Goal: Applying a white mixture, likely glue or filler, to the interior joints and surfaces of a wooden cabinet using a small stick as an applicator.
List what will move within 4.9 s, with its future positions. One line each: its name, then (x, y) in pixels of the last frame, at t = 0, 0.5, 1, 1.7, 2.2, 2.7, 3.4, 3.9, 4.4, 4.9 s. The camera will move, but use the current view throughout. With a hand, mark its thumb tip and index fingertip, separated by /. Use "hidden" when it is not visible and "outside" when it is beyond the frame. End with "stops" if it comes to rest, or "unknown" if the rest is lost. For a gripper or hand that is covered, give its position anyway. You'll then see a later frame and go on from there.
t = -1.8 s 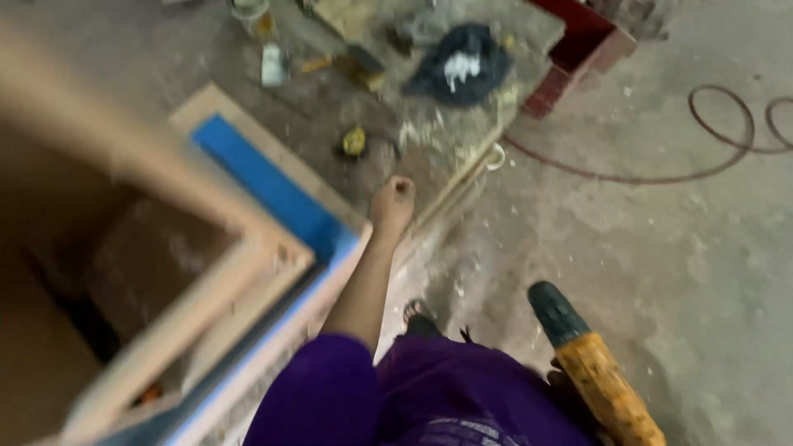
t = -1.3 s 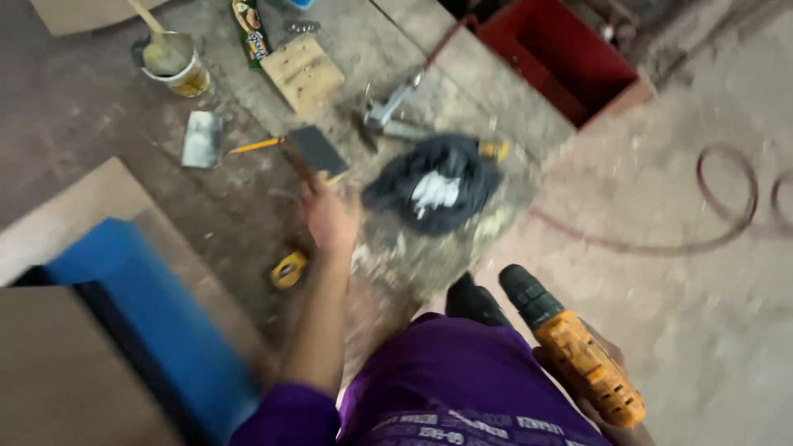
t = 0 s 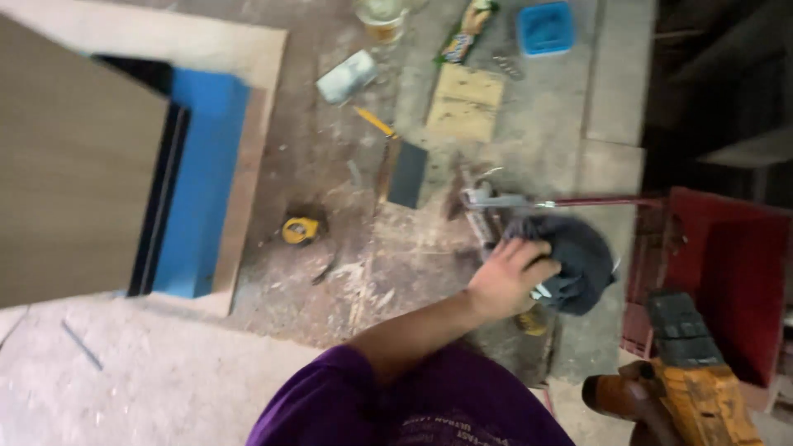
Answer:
orange cordless drill: hidden hidden (509, 335) (498, 361) (408, 365) (359, 325) (512, 206) (536, 136) (545, 144) (545, 144)
black cloth with white print: (567, 260) (527, 271) stops
yellow tape measure: (300, 229) (300, 229) (280, 233) (274, 232) (274, 232) (274, 232) (274, 232) (281, 230) (318, 251) (318, 251)
small metal drill bit: hidden hidden hidden (427, 238) hidden hidden hidden hidden hidden (564, 69)
left hand: (545, 290)/(561, 263) (390, 244)/(392, 229) (327, 226)/(307, 207) (342, 239)/(343, 228) (315, 229)/(328, 263) (338, 199)/(343, 224) (410, 175)/(414, 171) (292, 251)/(287, 236) (256, 329)/(249, 316) (226, 298)/(226, 292)

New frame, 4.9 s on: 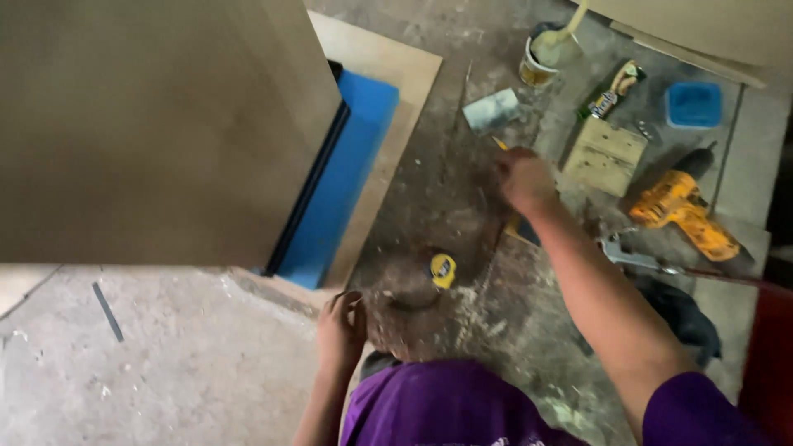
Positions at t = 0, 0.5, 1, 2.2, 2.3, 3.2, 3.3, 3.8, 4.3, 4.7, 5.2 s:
long thin wooden stick: (463, 105) (460, 106) hidden (688, 213) (638, 255) outside outside outside outside outside outside
cut plastic glue cup: (554, 48) (554, 48) (548, 60) (502, 134) (467, 187) (161, 442) (142, 434) (90, 359) (77, 330) (110, 331) (124, 329)
left hand: (361, 304)/(362, 297) (428, 89)/(429, 84) (546, 28)/(538, 14) (476, 120)/(465, 112) (425, 192)/(417, 185) outside outside (7, 385)/outside outside (39, 319)/(34, 308) (51, 320)/(45, 309)
right hand: (497, 168)/(499, 164) (450, 133)/(463, 144) (552, 158)/(549, 158) (741, 244)/(729, 233) (737, 277)/(693, 279) outside outside outside outside outside/(7, 439) outside

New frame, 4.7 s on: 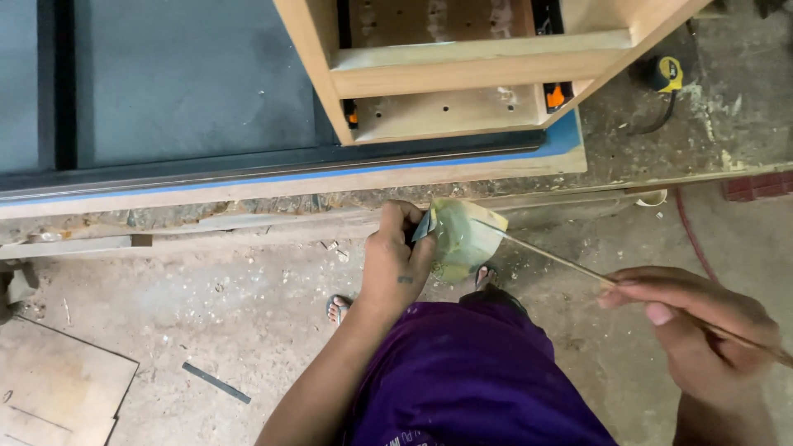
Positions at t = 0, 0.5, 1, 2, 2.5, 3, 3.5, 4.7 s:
long thin wooden stick: (644, 297) (658, 288) (646, 312) (641, 306) (617, 301) (679, 291) (659, 293) (662, 263)
cut plastic glue cup: (466, 238) (485, 226) (481, 238) (475, 234) (455, 234) (483, 235) (469, 233) (470, 224)
left hand: (427, 235)/(416, 227) (443, 228)/(432, 219) (447, 232)/(431, 223) (435, 234)/(422, 221) (419, 232)/(409, 221) (442, 237)/(429, 230) (428, 234)/(416, 228) (430, 225)/(418, 220)
right hand: (642, 303)/(618, 285) (673, 293)/(649, 278) (622, 304)/(600, 294) (606, 305)/(573, 292) (611, 310)/(579, 293) (690, 294)/(647, 279) (657, 304)/(629, 290) (696, 270)/(679, 258)

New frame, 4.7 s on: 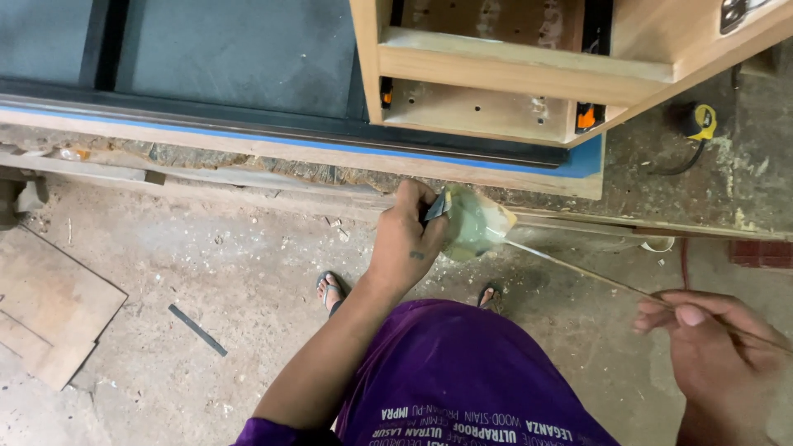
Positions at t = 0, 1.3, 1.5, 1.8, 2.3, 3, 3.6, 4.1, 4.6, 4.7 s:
long thin wooden stick: (650, 297) (573, 266) (568, 260) (540, 175) outside outside outside outside outside outside
cut plastic glue cup: (476, 222) (400, 223) (393, 219) (353, 215) (296, 220) (294, 200) stops
left hand: (438, 214)/(427, 207) (366, 225)/(357, 223) (360, 222)/(349, 221) (323, 219)/(311, 212) (263, 222)/(254, 216) (261, 203)/(253, 201) (265, 198)/(257, 195) (261, 203)/(253, 201) stops
right hand: (681, 311)/(668, 296) (565, 271)/(553, 261) (566, 265)/(551, 256) (536, 176)/(529, 156) (495, 8)/(490, 1) (485, 27)/outside (486, 25)/outside (482, 43)/(488, 1) (485, 9)/(480, 2) (461, 10)/(446, 1)

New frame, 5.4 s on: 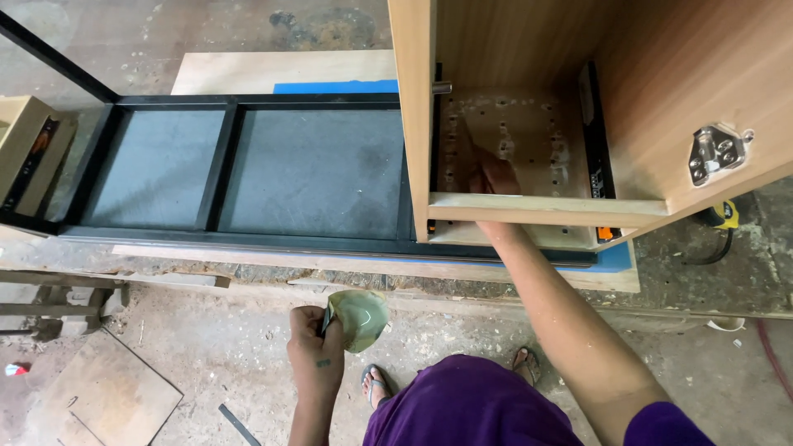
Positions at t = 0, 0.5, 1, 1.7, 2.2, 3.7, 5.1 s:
long thin wooden stick: (476, 154) (478, 179) (596, 317) (590, 305) (591, 311) (603, 327) (592, 398)
cut plastic glue cup: (359, 318) (357, 315) (385, 307) (404, 318) (413, 326) (424, 318) (460, 316)
left hand: (332, 324)/(324, 324) (333, 323)/(325, 319) (359, 308)/(353, 305) (376, 313)/(370, 308) (385, 321)/(380, 315) (397, 314)/(391, 307) (432, 306)/(420, 302)
right hand: (479, 167)/(464, 156) (487, 214)/(484, 193) (590, 313)/(590, 298) (580, 294)/(577, 279) (580, 298)/(577, 286) (589, 315)/(586, 302) (521, 362)/(512, 357)

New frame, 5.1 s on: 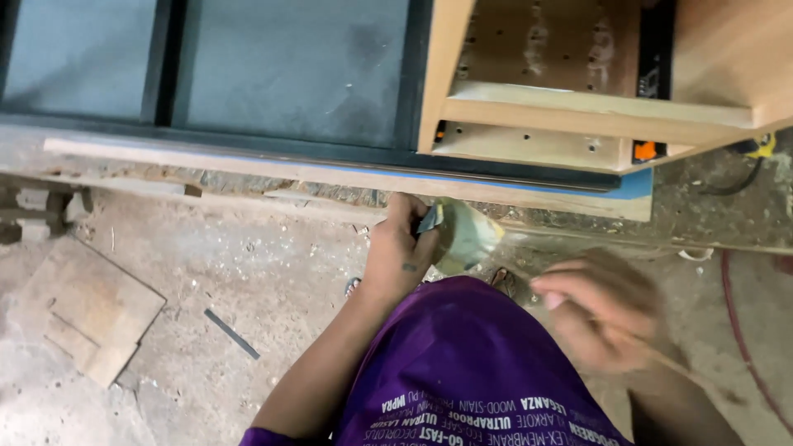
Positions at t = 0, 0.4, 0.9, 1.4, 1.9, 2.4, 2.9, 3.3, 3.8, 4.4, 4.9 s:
long thin wooden stick: (626, 334) (567, 311) (554, 315) (553, 307) (531, 308) (498, 345) (556, 364) (606, 365) (656, 365) (661, 371) (630, 344)
cut plastic glue cup: (466, 235) (450, 244) (433, 253) (435, 256) (401, 276) (373, 315) (400, 301) (441, 281) (480, 266) (487, 275) (472, 271)
left hand: (435, 224)/(420, 218) (429, 236)/(409, 229) (412, 238)/(390, 239) (410, 246)/(389, 243) (373, 278)/(359, 274) (345, 324)/(332, 317) (371, 298)/(356, 301) (413, 275)/(396, 277) (449, 254)/(432, 253) (453, 264)/(437, 261) (434, 262)/(424, 258)
right hand: (543, 292)/(532, 285) (524, 288)/(510, 283) (512, 293)/(499, 287) (504, 289)/(487, 283) (484, 304)/(469, 303) (460, 338)/(446, 336) (508, 353)/(489, 346) (548, 346)/(528, 340) (641, 369)/(620, 346) (694, 412)/(659, 378) (607, 352)/(597, 336)

